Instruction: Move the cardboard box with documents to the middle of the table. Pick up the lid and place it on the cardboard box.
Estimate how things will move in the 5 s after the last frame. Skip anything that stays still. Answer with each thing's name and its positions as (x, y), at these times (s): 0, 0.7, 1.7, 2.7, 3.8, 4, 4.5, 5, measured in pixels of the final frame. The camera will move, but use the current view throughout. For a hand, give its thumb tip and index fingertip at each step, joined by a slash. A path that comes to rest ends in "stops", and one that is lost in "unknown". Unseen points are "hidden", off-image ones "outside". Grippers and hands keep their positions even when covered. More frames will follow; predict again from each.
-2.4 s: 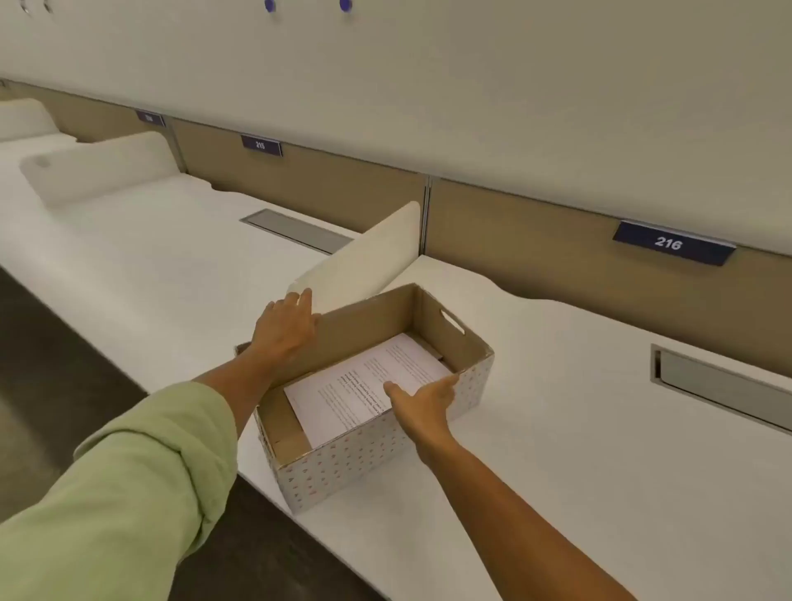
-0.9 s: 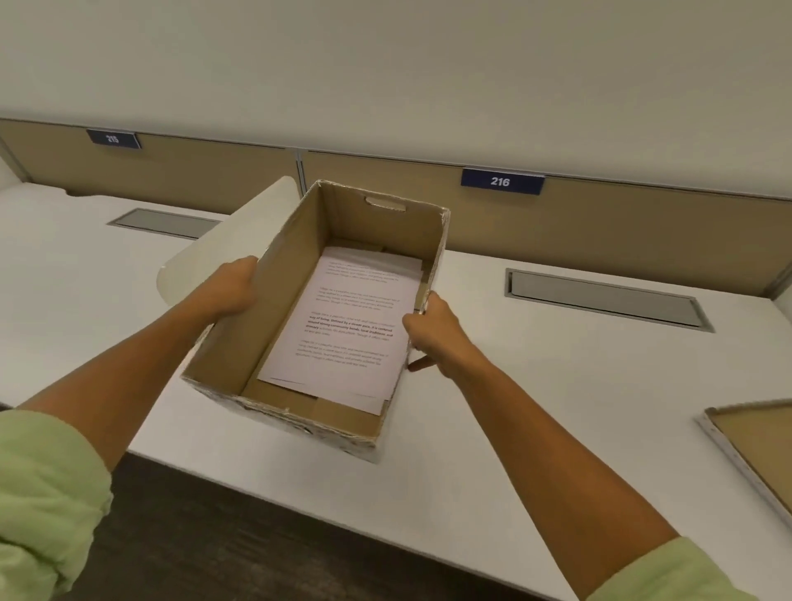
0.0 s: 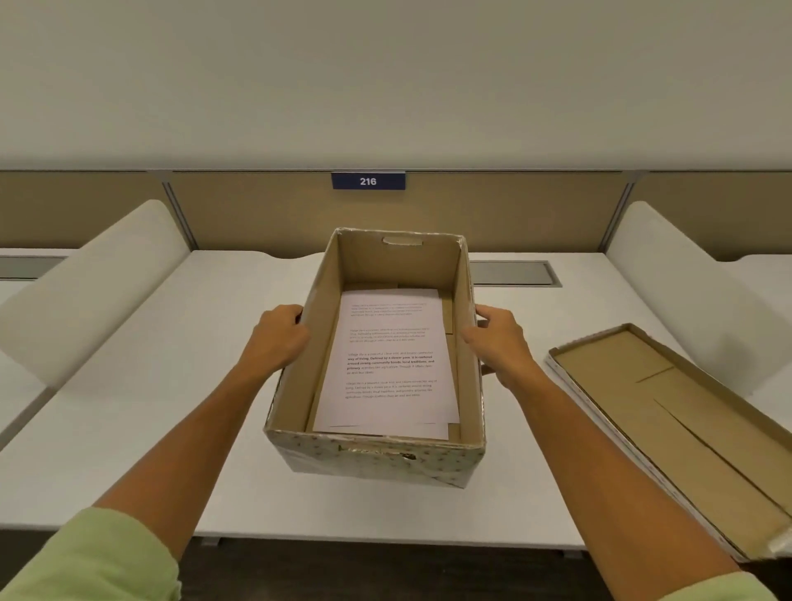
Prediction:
heart-patterned cardboard box with documents: (381, 357) (397, 397) (380, 390) stops
heart-patterned cardboard lid: (681, 434) (681, 434) (681, 434) (681, 434) (682, 442) (685, 432) (707, 394) (779, 341)
left hand: (308, 317)/(308, 332) (327, 363)/(326, 357) (403, 354)/(388, 327) (657, 431)/(605, 399) (604, 413)/(584, 401) (603, 403)/(580, 389) (630, 403)/(586, 363) outside
right hand: (456, 319)/(457, 310) (458, 358)/(467, 344) (540, 390)/(546, 378) (740, 426)/(756, 409) (761, 422)/(753, 426) (758, 423)/(745, 416) outside/(789, 401) outside

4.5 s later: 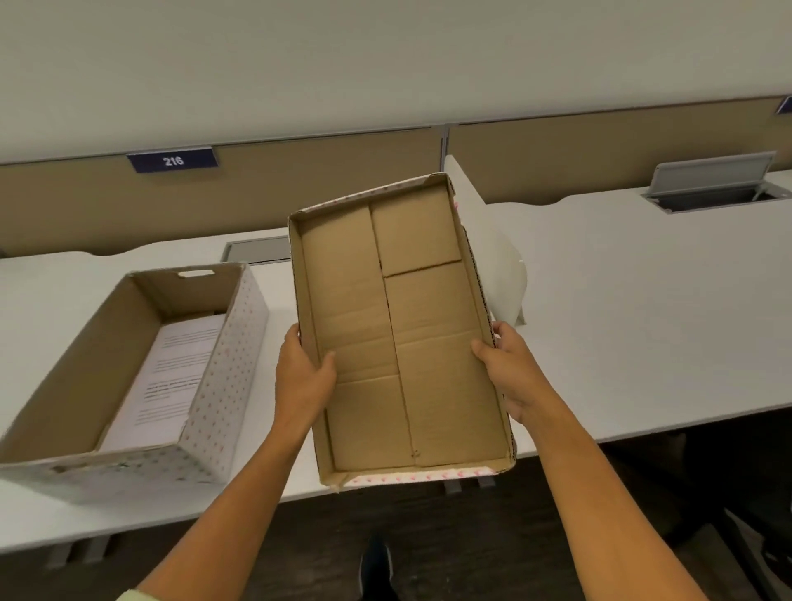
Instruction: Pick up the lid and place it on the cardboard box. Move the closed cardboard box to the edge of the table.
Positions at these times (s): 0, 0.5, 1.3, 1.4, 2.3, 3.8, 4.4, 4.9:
heart-patterned cardboard lid: (396, 332) (336, 278) outside outside (82, 288) (115, 337) (116, 347) (98, 348)
left hand: (335, 352)/(301, 321) (368, 289)/(350, 256) (114, 366)/(120, 323) (42, 365)/(21, 331) outside (43, 312)/(62, 318) (51, 328)/(66, 334) (9, 391)/(20, 400)
right hand: (473, 338)/(472, 326) (399, 305)/(411, 295) outside/(104, 361) outside (230, 280)/(253, 279) (169, 319)/(192, 307) (187, 330)/(194, 327) (167, 390)/(195, 385)

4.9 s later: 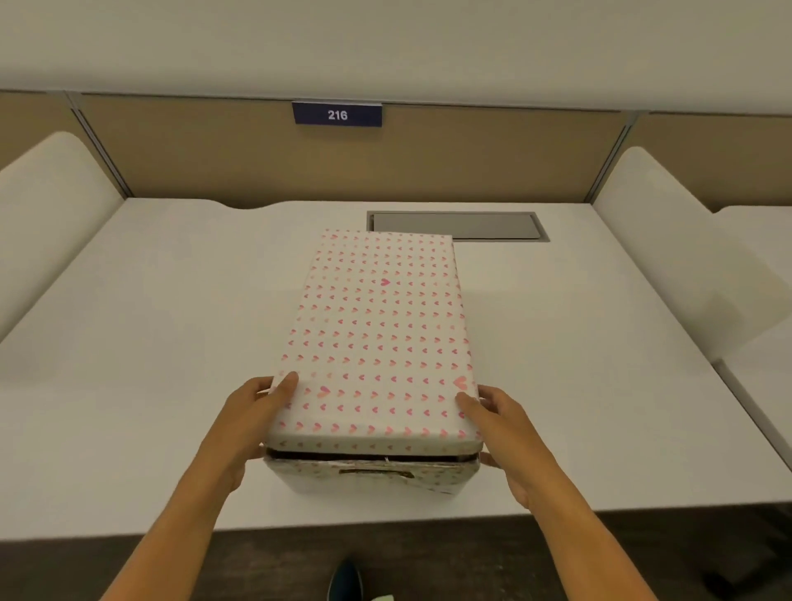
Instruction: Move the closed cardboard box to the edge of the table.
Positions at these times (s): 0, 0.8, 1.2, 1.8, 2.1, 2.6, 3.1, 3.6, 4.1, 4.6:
heart-patterned cardboard box with documents: (371, 475) (371, 475) (371, 475) (371, 475) (371, 475) (371, 475) (353, 480) (362, 512) (313, 516) (133, 408)
heart-patterned cardboard lid: (380, 337) (381, 349) (378, 347) (383, 352) (383, 353) (382, 349) (382, 350) (363, 349) (299, 322) (182, 255)
left hand: (296, 372)/(287, 380) (305, 408)/(287, 413) (329, 344)/(292, 313) (348, 285)/(327, 259) (347, 286)/(327, 259) (329, 312)/(308, 297) (322, 342)/(326, 351) (294, 336)/(299, 347) (212, 309)/(224, 327) (74, 225)/(104, 259)
right hand: (456, 394)/(462, 388) (460, 426)/(467, 416) (427, 342)/(454, 305) (394, 288)/(425, 260) (395, 288)/(425, 260) (412, 313)/(454, 282) (439, 349)/(432, 362) (428, 339)/(418, 349) (371, 311)/(364, 320) (257, 240)/(265, 252)

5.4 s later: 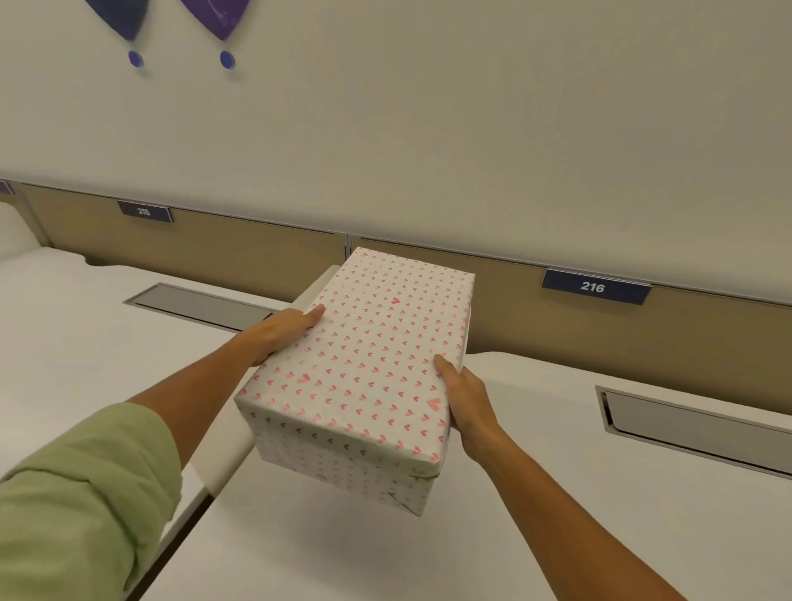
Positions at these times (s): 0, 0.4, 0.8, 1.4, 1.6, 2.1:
heart-patterned cardboard box with documents: (340, 471) (333, 444) (336, 443) (331, 443) (330, 441) (344, 456)
heart-patterned cardboard lid: (369, 349) (359, 347) (360, 354) (353, 357) (354, 357) (375, 353)
left hand: (324, 306)/(320, 336) (326, 312)/(313, 328) (330, 321)/(314, 333) (326, 329)/(312, 335) (330, 330)/(308, 325) (354, 346)/(337, 318)
right hand: (432, 357)/(429, 365) (405, 351)/(412, 357) (400, 357)/(410, 364) (391, 358)/(402, 365) (391, 358)/(401, 364) (418, 356)/(456, 347)

